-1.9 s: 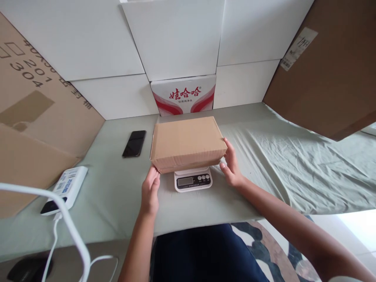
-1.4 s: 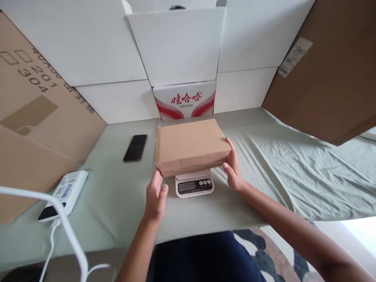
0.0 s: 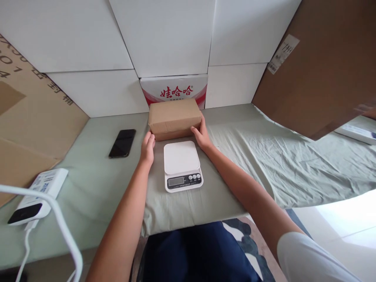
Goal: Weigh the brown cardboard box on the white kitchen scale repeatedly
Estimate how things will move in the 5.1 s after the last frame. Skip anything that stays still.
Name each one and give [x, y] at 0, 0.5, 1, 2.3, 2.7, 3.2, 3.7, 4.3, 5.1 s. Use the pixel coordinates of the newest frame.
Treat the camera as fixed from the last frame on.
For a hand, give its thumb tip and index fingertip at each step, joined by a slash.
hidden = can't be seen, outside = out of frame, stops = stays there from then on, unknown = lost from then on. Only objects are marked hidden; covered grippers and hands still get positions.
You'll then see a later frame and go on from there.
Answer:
small brown cardboard box: [175, 119] [181, 129] [180, 142] [179, 125] [176, 120] [177, 122] [178, 121] [177, 121] [180, 142]
left hand: [154, 133]/[156, 128] [150, 165]/[148, 146] [146, 180]/[147, 160] [140, 159]/[142, 141] [152, 134]/[155, 130] [152, 133]/[158, 130] [149, 132]/[153, 129] [154, 134]/[157, 130] [150, 180]/[149, 160]
right hand: [191, 125]/[198, 110] [204, 152]/[215, 129] [208, 161]/[215, 138] [213, 142]/[218, 118] [195, 125]/[201, 112] [194, 126]/[201, 113] [194, 127]/[202, 112] [191, 129]/[199, 113] [206, 160]/[213, 137]

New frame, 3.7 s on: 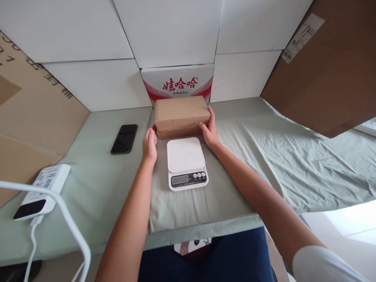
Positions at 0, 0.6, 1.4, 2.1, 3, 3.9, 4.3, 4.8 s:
small brown cardboard box: [182, 117] [181, 117] [185, 140] [186, 142] [182, 105] [181, 117] [181, 118] [180, 111]
left hand: [152, 129]/[156, 125] [157, 130]/[160, 126] [154, 180]/[152, 158] [152, 180]/[152, 159] [151, 134]/[154, 126] [156, 129]/[159, 124] [157, 128]/[159, 123] [158, 131]/[160, 124]
right hand: [199, 123]/[208, 107] [196, 126]/[205, 108] [212, 160]/[220, 135] [213, 160]/[222, 135] [207, 127]/[218, 100] [199, 122]/[206, 107] [198, 123]/[206, 108] [198, 129]/[212, 105]

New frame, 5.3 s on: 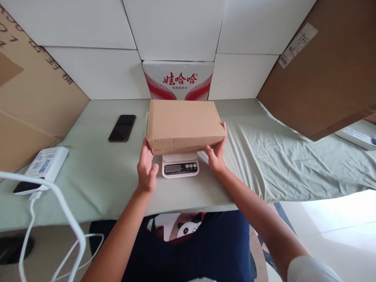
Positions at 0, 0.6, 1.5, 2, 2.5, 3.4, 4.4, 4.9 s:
small brown cardboard box: [185, 127] [180, 133] [179, 133] [177, 108] stops
left hand: [157, 164]/[148, 138] [155, 163]/[148, 145] [152, 167]/[145, 149] [154, 117]/[156, 114] [154, 122]/[155, 115] [150, 121]/[148, 114] [153, 122]/[155, 116] unknown
right hand: [206, 146]/[224, 123] [208, 149]/[217, 128] [209, 147]/[216, 126] [197, 114]/[202, 101] [195, 116]/[201, 102] [198, 115]/[204, 105] [194, 117]/[196, 109] [193, 116]/[195, 108]

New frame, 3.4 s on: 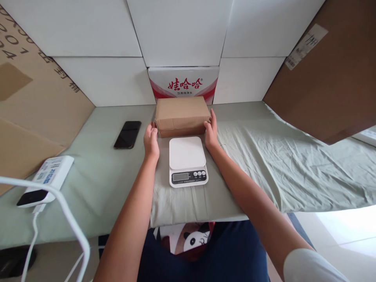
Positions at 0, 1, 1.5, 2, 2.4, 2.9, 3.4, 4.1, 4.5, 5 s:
small brown cardboard box: [182, 117] [183, 116] [182, 116] [185, 121] [186, 137] [186, 135] [187, 138] stops
right hand: [205, 120]/[210, 109] [201, 122]/[202, 113] [200, 121]/[201, 113] [209, 149]/[217, 125] [210, 157]/[219, 132] [211, 155]/[223, 129] [215, 154]/[224, 133] stops

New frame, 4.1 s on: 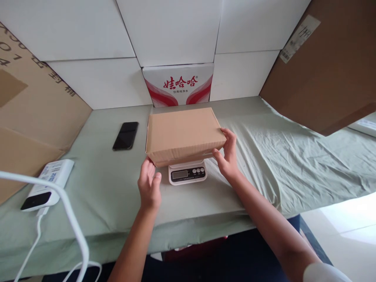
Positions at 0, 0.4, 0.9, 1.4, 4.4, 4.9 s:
small brown cardboard box: [184, 136] [184, 136] [184, 136] [184, 136] [180, 109] [182, 130]
left hand: [159, 171]/[152, 154] [157, 169]/[152, 154] [157, 169]/[152, 155] [157, 169]/[151, 154] [156, 128]/[159, 124] [151, 171]/[149, 151]
right hand: [213, 149]/[220, 130] [213, 149]/[220, 131] [213, 150]/[220, 131] [213, 151]/[221, 129] [198, 125]/[207, 106] [209, 155]/[221, 125]

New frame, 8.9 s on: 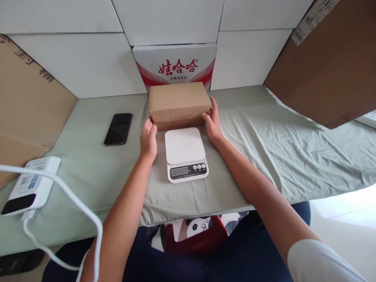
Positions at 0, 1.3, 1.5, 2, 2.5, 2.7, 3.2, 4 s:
small brown cardboard box: [180, 106] [185, 127] [184, 128] [184, 129] [184, 129] [184, 130] [184, 130] [181, 111]
right hand: [204, 111]/[210, 97] [214, 149]/[223, 121] [214, 150]/[222, 123] [214, 148]/[221, 122] [215, 148]/[225, 120] [222, 147]/[235, 116] [222, 143]/[230, 117] [219, 129]/[228, 96]

